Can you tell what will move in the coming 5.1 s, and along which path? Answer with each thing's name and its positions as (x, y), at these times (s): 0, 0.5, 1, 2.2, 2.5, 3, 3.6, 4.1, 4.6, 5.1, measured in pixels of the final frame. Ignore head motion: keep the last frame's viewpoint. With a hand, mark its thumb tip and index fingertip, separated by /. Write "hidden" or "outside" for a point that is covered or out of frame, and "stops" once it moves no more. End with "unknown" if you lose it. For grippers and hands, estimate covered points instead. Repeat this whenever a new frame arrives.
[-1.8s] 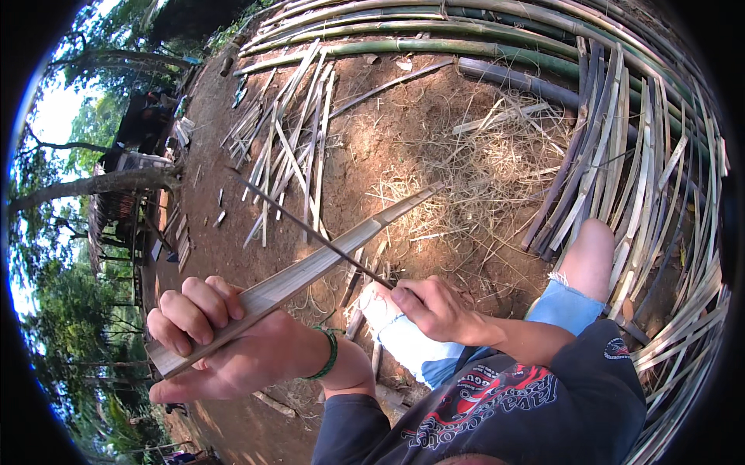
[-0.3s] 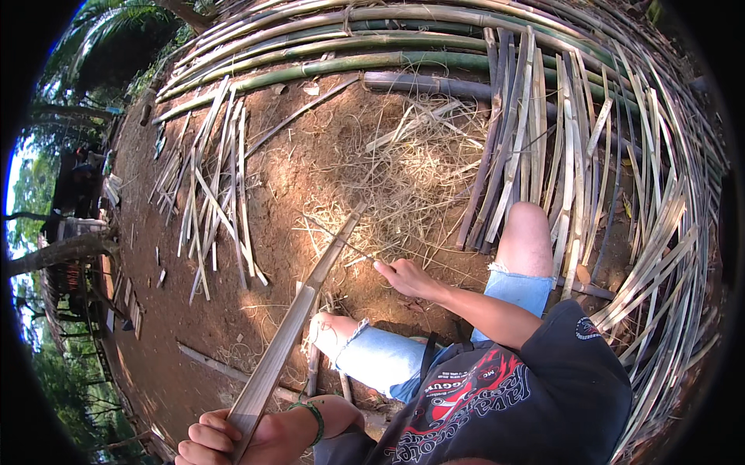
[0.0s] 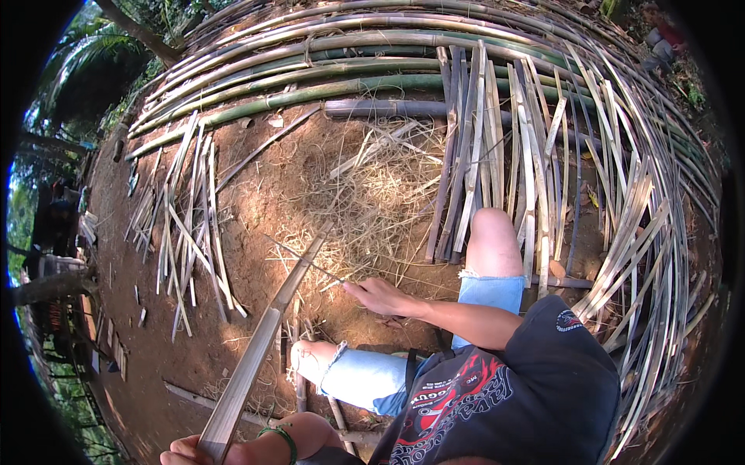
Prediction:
flat split bamboo strip: (261, 339) (268, 315) (276, 323) (216, 362) (223, 350) (227, 356) (246, 328) (239, 354) (226, 371) (223, 374)
machete with wooden handle: (317, 266) (333, 254) (301, 279) (216, 352) (220, 378) (238, 302) (256, 327) (306, 248) (216, 357) (195, 415)
left hand: outside outside/(191, 447) outside/(197, 449) (194, 444)/(162, 434) (203, 440)/(163, 442) (217, 457)/(168, 444) (219, 456)/(178, 444) (222, 451)/(181, 441) (214, 441)/(165, 435) (221, 446)/(165, 442)
right hand: (348, 286)/(373, 303) (361, 280)/(386, 299) (344, 310)/(370, 322) (331, 386)/(352, 383) (324, 398)/(337, 382) (321, 352)/(344, 351) (338, 341)/(359, 341) (347, 271)/(376, 289) (326, 383)/(361, 386) (331, 427)/(357, 413)

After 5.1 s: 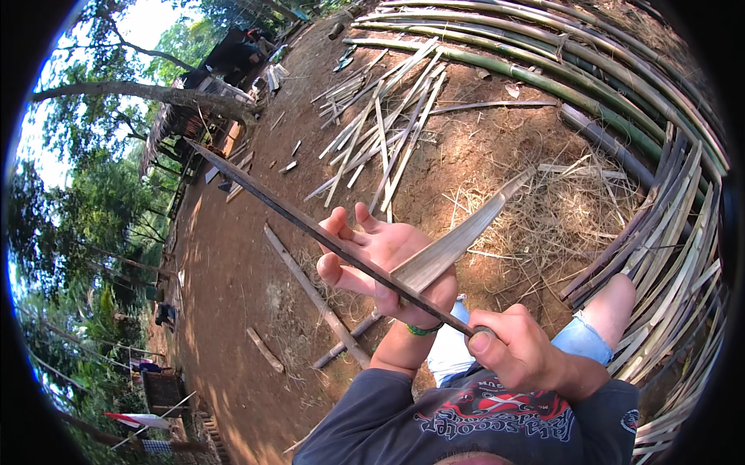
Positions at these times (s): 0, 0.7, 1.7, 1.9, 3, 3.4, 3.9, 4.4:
flat split bamboo strip: (454, 242) (452, 242) (461, 232) (450, 228) (426, 237) (457, 250) (465, 252) (445, 258)
machete with wooden handle: (352, 259) (352, 285) (369, 272) (442, 213) (503, 210) (505, 194) (511, 205) (506, 209)
left hand: (390, 294)/(318, 259) (366, 295)/(310, 239) (353, 296)/(308, 263) (347, 289)/(315, 250) (357, 279)/(371, 254) (385, 302)/(411, 280) (364, 276)/(389, 248) (408, 274)/(428, 267)
right hand: (469, 342)/(478, 350) (461, 343)/(483, 345) (474, 325)/(491, 330) (498, 277)/(502, 296) (508, 248)/(510, 262) (498, 215)/(491, 234) (491, 220)/(496, 232) (486, 222)/(492, 235)

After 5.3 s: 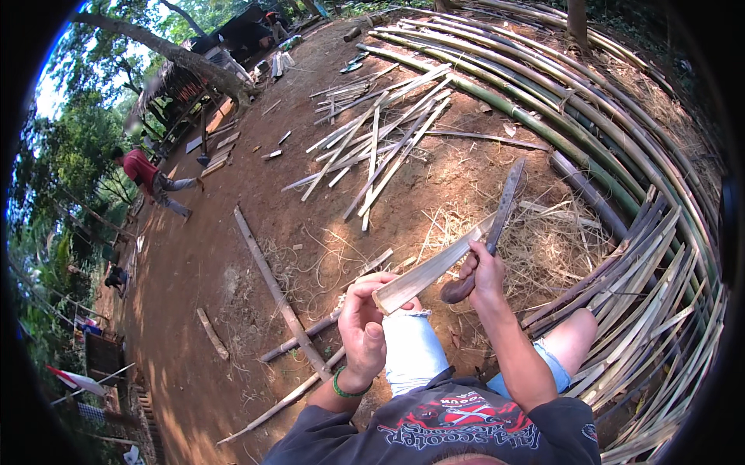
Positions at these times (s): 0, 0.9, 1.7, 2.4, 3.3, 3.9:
flat split bamboo strip: (435, 265) (438, 237) (466, 227) (466, 216) (475, 211) (475, 215)
machete with wooden handle: (496, 231) (468, 254) (450, 245) (472, 235) (453, 233) (448, 233)
left hand: (370, 322)/(380, 281) (363, 281)/(362, 272) (391, 270)/(387, 259) (397, 252)/(392, 244) (396, 240)/(394, 233) (406, 244)/(401, 237)
right hand: (474, 239)/(477, 251) (487, 270)/(471, 297) (483, 278)/(469, 316) (488, 258)/(470, 295) (477, 258)/(460, 296) (471, 261)/(453, 304)

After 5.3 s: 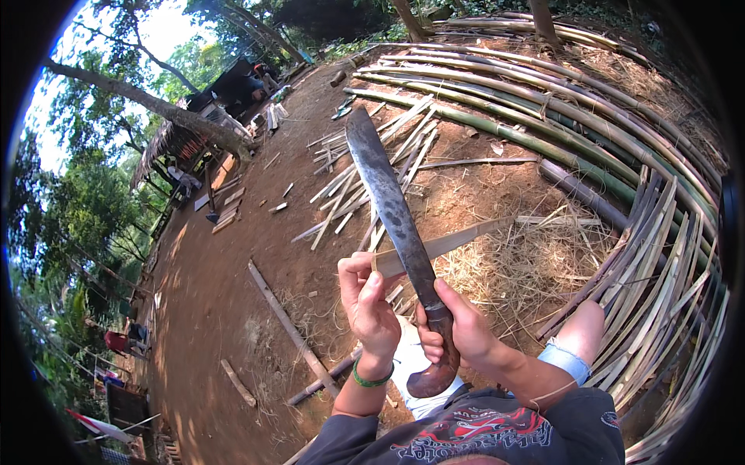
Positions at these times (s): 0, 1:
machete with wooden handle: (411, 252) (489, 246)
left hand: (370, 277)/(370, 259) (344, 286)/(346, 265)
right hand: (439, 281)/(421, 319) (494, 276)/(494, 292)

